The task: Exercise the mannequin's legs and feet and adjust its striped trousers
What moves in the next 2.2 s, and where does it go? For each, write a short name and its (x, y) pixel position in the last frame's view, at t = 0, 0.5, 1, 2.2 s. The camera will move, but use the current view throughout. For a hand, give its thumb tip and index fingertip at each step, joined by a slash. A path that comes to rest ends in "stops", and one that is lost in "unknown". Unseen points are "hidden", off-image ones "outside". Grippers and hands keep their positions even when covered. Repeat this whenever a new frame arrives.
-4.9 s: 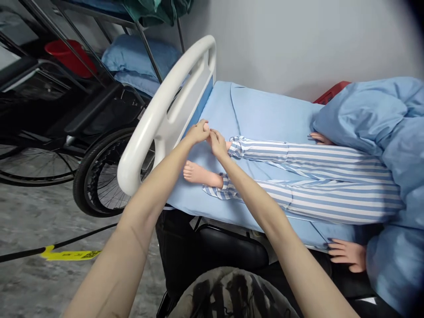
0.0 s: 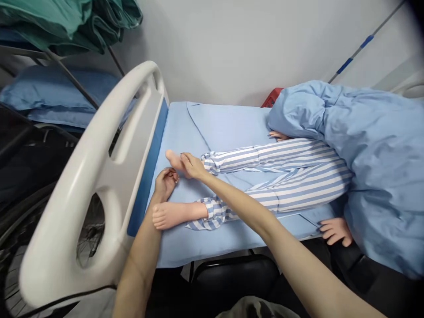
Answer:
right hand: (182, 156)/(179, 160) (173, 159)/(173, 165) stops

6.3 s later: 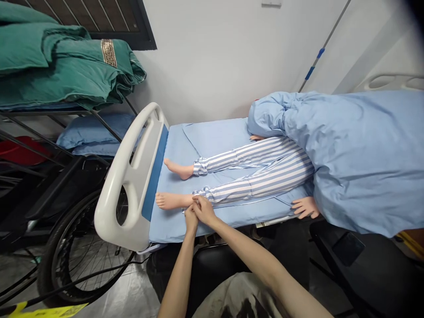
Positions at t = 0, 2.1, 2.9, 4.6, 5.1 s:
right hand: (195, 203)/(191, 199) (241, 186)/(241, 184) (243, 187)/(243, 185) (242, 186)/(242, 184) (246, 193)/(244, 188)

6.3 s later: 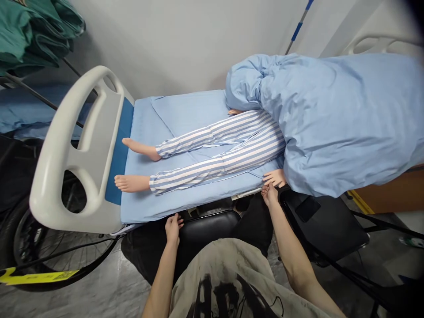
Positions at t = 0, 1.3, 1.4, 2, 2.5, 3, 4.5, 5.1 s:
left hand: (178, 212)/(178, 216) (177, 177)/(178, 166) (177, 177)/(178, 166) (171, 194)/(171, 188) (165, 195)/(167, 194) (162, 187)/(158, 188) (165, 175)/(167, 169) (169, 173)/(171, 173)

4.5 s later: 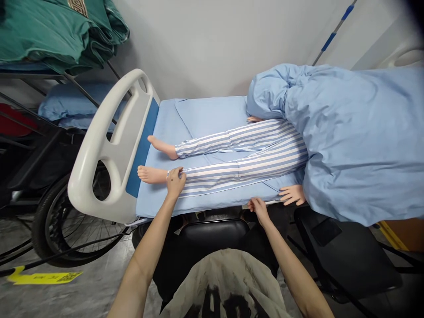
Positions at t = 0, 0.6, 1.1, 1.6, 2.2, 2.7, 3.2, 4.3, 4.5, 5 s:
left hand: (182, 174)/(183, 169) (185, 173)/(187, 173) (184, 156)/(184, 155) unknown
right hand: (251, 197)/(251, 202) (225, 163)/(224, 164) (223, 163)/(224, 165) (224, 164)/(224, 165) (218, 156)/(220, 160) (190, 130)/(195, 133) (210, 120)/(215, 123) (225, 125)/(229, 128) (225, 124)/(228, 127) (240, 118)/(245, 121)

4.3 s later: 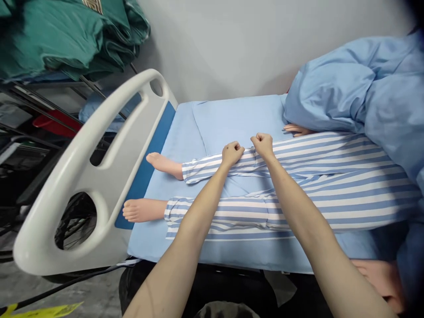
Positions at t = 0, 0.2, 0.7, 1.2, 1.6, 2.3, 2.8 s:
blue and white striped trousers: (278, 184) (274, 185) (264, 181) (267, 181) (270, 183) (271, 188) (261, 194)
left hand: (240, 149)/(238, 152) (239, 149)/(236, 153) (267, 137)/(262, 141) (274, 133)/(271, 138) (279, 134)/(275, 139) (248, 162)/(242, 169) (188, 169)/(187, 179)
right hand: (252, 139)/(258, 144) (251, 139)/(257, 144) (277, 130)/(284, 136) (301, 122)/(307, 129) (314, 126)/(319, 132) (298, 138)/(304, 145) (198, 152)/(209, 159)

